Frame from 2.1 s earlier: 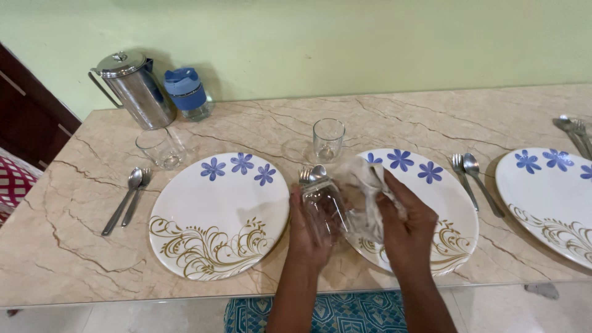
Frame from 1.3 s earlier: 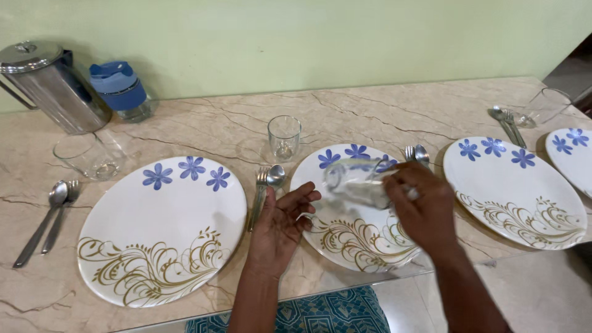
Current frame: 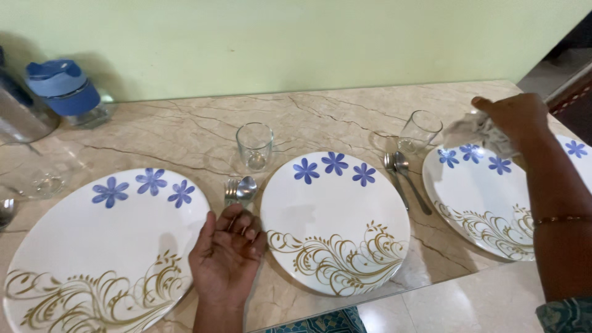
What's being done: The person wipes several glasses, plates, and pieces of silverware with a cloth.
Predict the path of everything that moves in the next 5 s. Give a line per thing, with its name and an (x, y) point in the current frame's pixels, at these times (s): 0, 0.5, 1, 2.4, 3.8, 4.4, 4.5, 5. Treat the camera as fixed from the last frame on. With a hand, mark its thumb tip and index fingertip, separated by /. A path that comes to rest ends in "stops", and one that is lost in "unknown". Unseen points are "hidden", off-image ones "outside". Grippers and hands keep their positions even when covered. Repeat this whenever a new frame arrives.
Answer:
white cloth: (479, 132) (557, 83) (530, 105) (312, 288) outside (275, 332) (280, 329) (271, 323)
clear drinking glass: (520, 108) (520, 108) (516, 113) (263, 264) (267, 308) (270, 308) (271, 303) (278, 295)
left hand: (208, 214)/(238, 208) (194, 219)/(225, 214) (192, 222)/(223, 218) (238, 263)/(264, 212) (216, 316)/(259, 282) (226, 288)/(260, 255) (228, 309)/(264, 266) (262, 269)/(278, 235)
right hand: (479, 106)/(489, 116) (555, 97)/(573, 82) (521, 117)/(533, 108) (319, 281)/(327, 252) outside/(272, 306) outside/(274, 299) outside/(278, 302) outside/(267, 316)

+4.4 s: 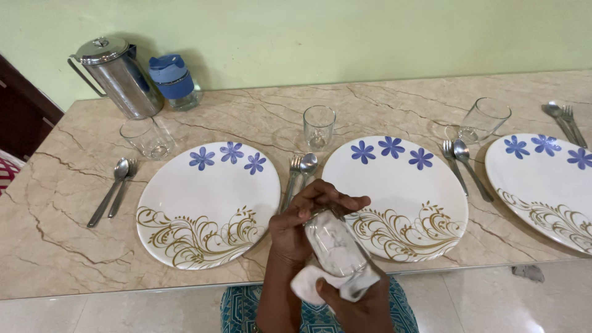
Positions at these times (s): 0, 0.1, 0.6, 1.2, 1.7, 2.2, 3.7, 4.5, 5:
white cloth: (333, 270) (337, 271) (333, 255) (384, 253) (309, 202) (352, 189) (342, 179) (339, 186) (314, 180)
clear drinking glass: (333, 242) (334, 239) (341, 230) (327, 196) (329, 203) (330, 210) (323, 192) (321, 198) (322, 199)
left hand: (306, 211)/(331, 192) (308, 224)/(334, 198) (331, 204)/(342, 184) (306, 199)/(305, 157) (312, 181)/(330, 172) (295, 180)/(333, 173) (290, 188)/(322, 167) (271, 182)/(316, 166) (277, 181)/(315, 169)
right hand: (322, 273)/(332, 246) (328, 276)/(335, 252) (325, 271)/(330, 248) (382, 249)/(396, 228) (289, 238)/(298, 204) (351, 198)/(350, 177) (346, 179)/(345, 161) (338, 176)/(333, 161) (310, 194)/(314, 169)

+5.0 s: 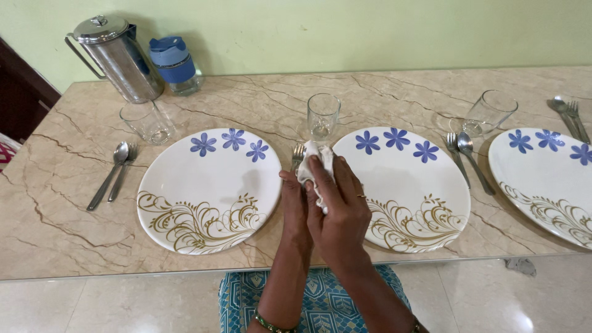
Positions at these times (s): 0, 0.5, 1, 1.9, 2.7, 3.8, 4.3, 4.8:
white cloth: (315, 168) (304, 175) (344, 181) (319, 175) (345, 180) (296, 186) (337, 182) (298, 186)
clear drinking glass: (322, 188) (322, 189) (323, 191) (302, 193) (317, 194) hidden (311, 197) (301, 192)
left hand: (277, 169)/(316, 159) (279, 172)/(311, 165) (271, 182)/(315, 158) (272, 171)/(304, 168) (272, 172)/(304, 168) (251, 180)/(301, 162) (265, 170)/(310, 168) (264, 189)/(300, 168)
right hand: (311, 182)/(316, 157) (305, 207)/(299, 181) (345, 178)/(344, 159) (319, 184)/(324, 155) (337, 192)/(351, 166) (296, 212)/(292, 182) (336, 172)/(334, 156) (298, 212)/(295, 183)

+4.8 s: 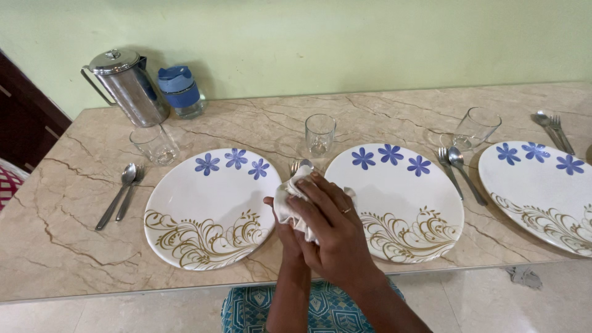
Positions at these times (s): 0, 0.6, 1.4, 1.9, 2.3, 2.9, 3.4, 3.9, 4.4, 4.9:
white cloth: (296, 199) (366, 214) (327, 252) (325, 260) (338, 260) (338, 259) (327, 251) (325, 242) (345, 176) (356, 169)
clear drinking glass: (300, 206) (290, 201) (333, 217) (336, 234) (339, 233) (338, 232) (338, 226) (336, 216) (340, 163) (353, 160)
left hand: (265, 204)/(299, 184) (241, 197)/(285, 179) (292, 190)/(340, 189) (330, 197)/(334, 198) (315, 206)/(327, 190) (322, 206)/(339, 190) (326, 196)/(343, 193) (323, 188)/(335, 177) (329, 145)/(336, 142) (334, 132)/(350, 141)
right hand: (297, 223)/(293, 195) (377, 205)/(382, 186) (306, 259)/(331, 215) (319, 261)/(334, 241) (331, 263)/(338, 233) (327, 263)/(335, 232) (321, 260)/(324, 230) (328, 253)/(328, 210) (342, 191)/(342, 159) (349, 188)/(349, 156)

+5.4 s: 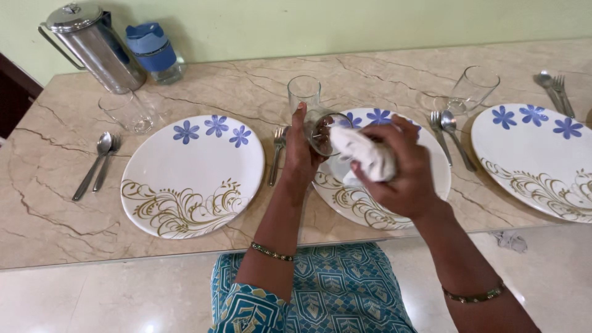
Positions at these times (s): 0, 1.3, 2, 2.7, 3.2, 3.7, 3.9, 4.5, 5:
white cloth: (364, 154) (341, 164) (355, 161) (360, 162) (364, 140) (371, 166) (374, 184) (357, 150) (366, 148)
clear drinking glass: (328, 133) (333, 137) (345, 148) (350, 148) (346, 153) (358, 140) (361, 138) (346, 152) (353, 145)
left hand: (301, 106)/(330, 125) (308, 114)/(326, 130) (321, 119)/(340, 134) (341, 137)/(343, 120) (323, 120)/(350, 110) (333, 140)/(335, 104) (333, 149)/(336, 104) (338, 130)/(340, 110) (330, 134)/(342, 107)
right hand: (351, 176)/(359, 141) (357, 191)/(345, 163) (368, 142)/(358, 125) (372, 144)/(372, 131) (379, 151)/(367, 138) (385, 138)/(385, 127) (378, 147)/(374, 139) (369, 146)/(359, 132) (382, 141)/(376, 125)

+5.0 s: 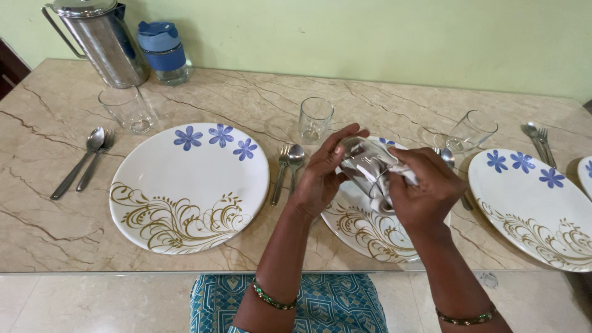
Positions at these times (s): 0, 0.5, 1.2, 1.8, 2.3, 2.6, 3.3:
white cloth: (381, 171) (375, 164) (363, 167) (364, 170) (363, 188) (368, 195) (412, 194)
clear drinking glass: (367, 166) (360, 167) (348, 162) (344, 165) (346, 158) (358, 155) (389, 153)
left hand: (346, 153)/(357, 127) (348, 154)/(342, 130) (339, 157)/(343, 149) (333, 152)/(341, 136) (336, 159)/(330, 129) (345, 164)/(338, 131) (354, 173)/(342, 137)
right hand: (397, 165)/(395, 149) (393, 167)/(388, 150) (378, 173)/(368, 157) (374, 169)/(363, 156) (373, 156)/(377, 147) (377, 157)/(384, 152) (419, 153)/(419, 146)

